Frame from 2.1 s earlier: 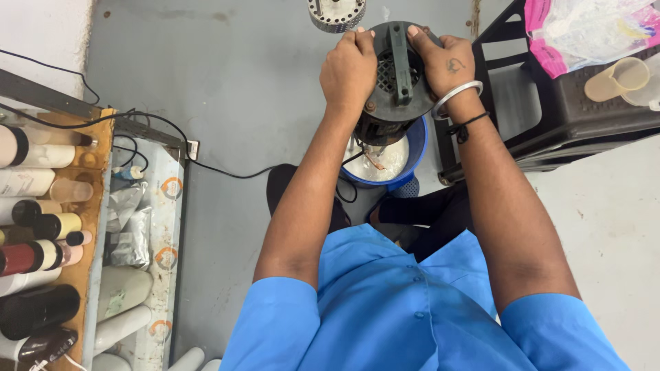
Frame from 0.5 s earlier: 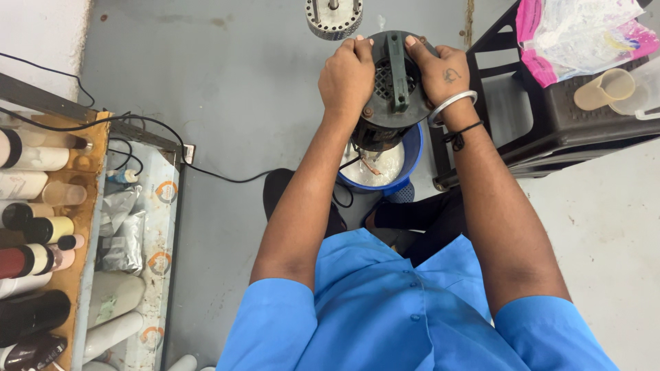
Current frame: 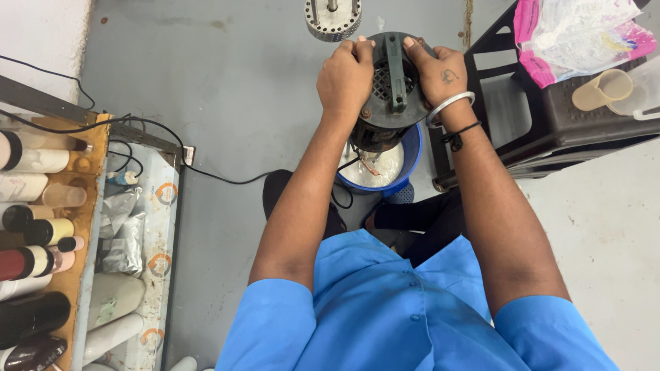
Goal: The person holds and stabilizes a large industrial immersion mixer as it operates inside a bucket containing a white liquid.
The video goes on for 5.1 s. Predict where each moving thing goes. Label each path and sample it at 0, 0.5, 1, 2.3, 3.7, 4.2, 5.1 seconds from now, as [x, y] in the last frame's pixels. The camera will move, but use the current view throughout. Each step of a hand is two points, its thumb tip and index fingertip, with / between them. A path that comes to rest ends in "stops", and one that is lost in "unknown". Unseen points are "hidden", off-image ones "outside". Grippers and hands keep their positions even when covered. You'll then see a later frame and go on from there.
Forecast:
right hand: [408, 40]/[413, 71] [410, 41]/[417, 73] [408, 45]/[414, 71] [411, 44]/[428, 69] [410, 44]/[422, 72] stops

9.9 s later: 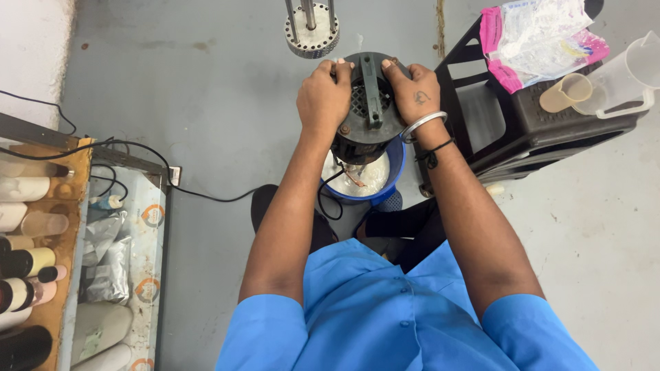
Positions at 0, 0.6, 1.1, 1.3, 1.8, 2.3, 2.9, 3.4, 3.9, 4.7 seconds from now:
black industrial immersion mixer: [369, 111] [369, 112] [366, 110] [368, 110] [366, 111] [370, 111] [371, 110] [372, 113] [372, 114] [371, 126]
left hand: [343, 59]/[340, 74] [341, 60]/[339, 74] [343, 60]/[340, 71] [345, 61]/[339, 71] [344, 61]/[339, 72] [343, 59]/[340, 70] [345, 59]/[345, 73] [345, 61]/[343, 76] [346, 65]/[342, 77] [329, 81]/[336, 108]
right hand: [385, 62]/[397, 90] [385, 63]/[395, 89] [387, 65]/[394, 84] [387, 64]/[396, 84] [386, 66]/[396, 85] [387, 67]/[394, 84] [383, 63]/[389, 84] [388, 63]/[393, 89] [389, 64]/[394, 89] [383, 82]/[387, 93]

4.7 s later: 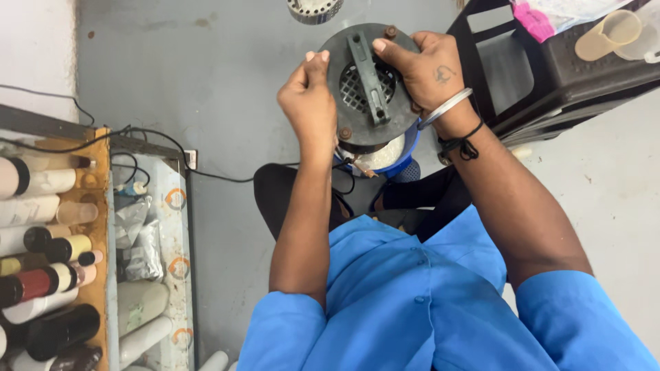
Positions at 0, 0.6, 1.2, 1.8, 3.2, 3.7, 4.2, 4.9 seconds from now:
black industrial immersion mixer: [369, 98] [369, 80] [385, 77] [423, 83] [377, 83] [383, 91] [373, 83] [372, 82]
left hand: [317, 51]/[329, 81] [327, 32]/[330, 28] [340, 25]/[346, 21] [380, 27]/[386, 25] [336, 36]/[339, 33] [349, 48]/[350, 48] [336, 32]/[344, 39] [334, 27]/[338, 33]
right hand: [378, 46]/[385, 58] [381, 24]/[386, 38] [400, 18]/[416, 51] [448, 25]/[446, 44] [396, 35]/[396, 43] [400, 46]/[407, 73] [387, 34]/[400, 60] [383, 23]/[404, 55]

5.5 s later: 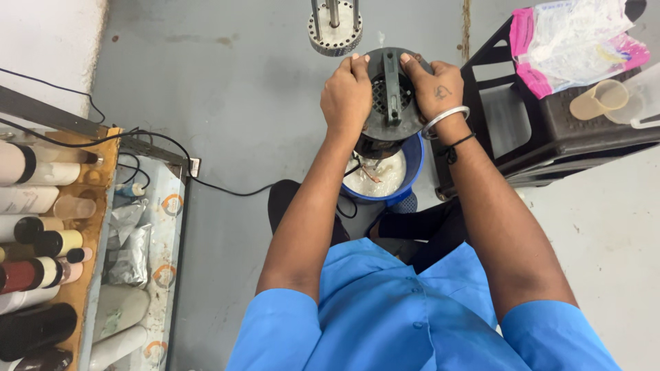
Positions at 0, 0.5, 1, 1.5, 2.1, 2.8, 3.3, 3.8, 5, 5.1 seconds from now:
left hand: [359, 55]/[364, 63] [358, 51]/[365, 60] [356, 54]/[365, 62] [358, 55]/[361, 68] [359, 55]/[361, 69] [357, 55]/[364, 63] [360, 58]/[365, 65] [362, 55]/[368, 65] [371, 58]/[364, 68] [373, 58]/[361, 64]

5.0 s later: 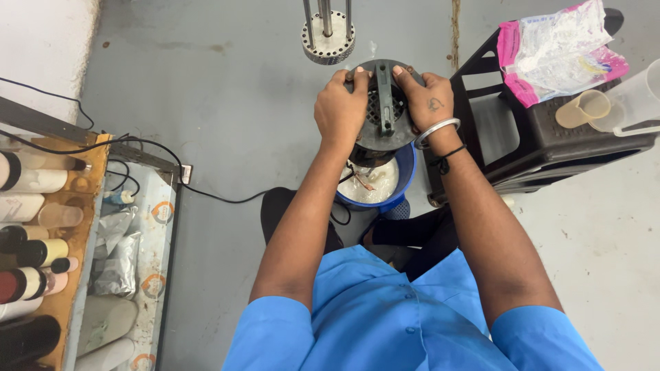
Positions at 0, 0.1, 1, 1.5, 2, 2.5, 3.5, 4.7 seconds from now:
left hand: [361, 70]/[354, 79] [362, 70]/[351, 76] [356, 68]/[357, 78] [357, 66]/[357, 76] [356, 67]/[356, 70] [356, 66]/[361, 73] [416, 70]/[410, 77] [352, 94]/[358, 99]
right hand: [396, 68]/[407, 98] [396, 68]/[406, 97] [397, 68]/[406, 96] [398, 68]/[406, 96] [398, 68]/[408, 96] [399, 66]/[411, 96] [423, 113]/[420, 128] [390, 87]/[399, 92]

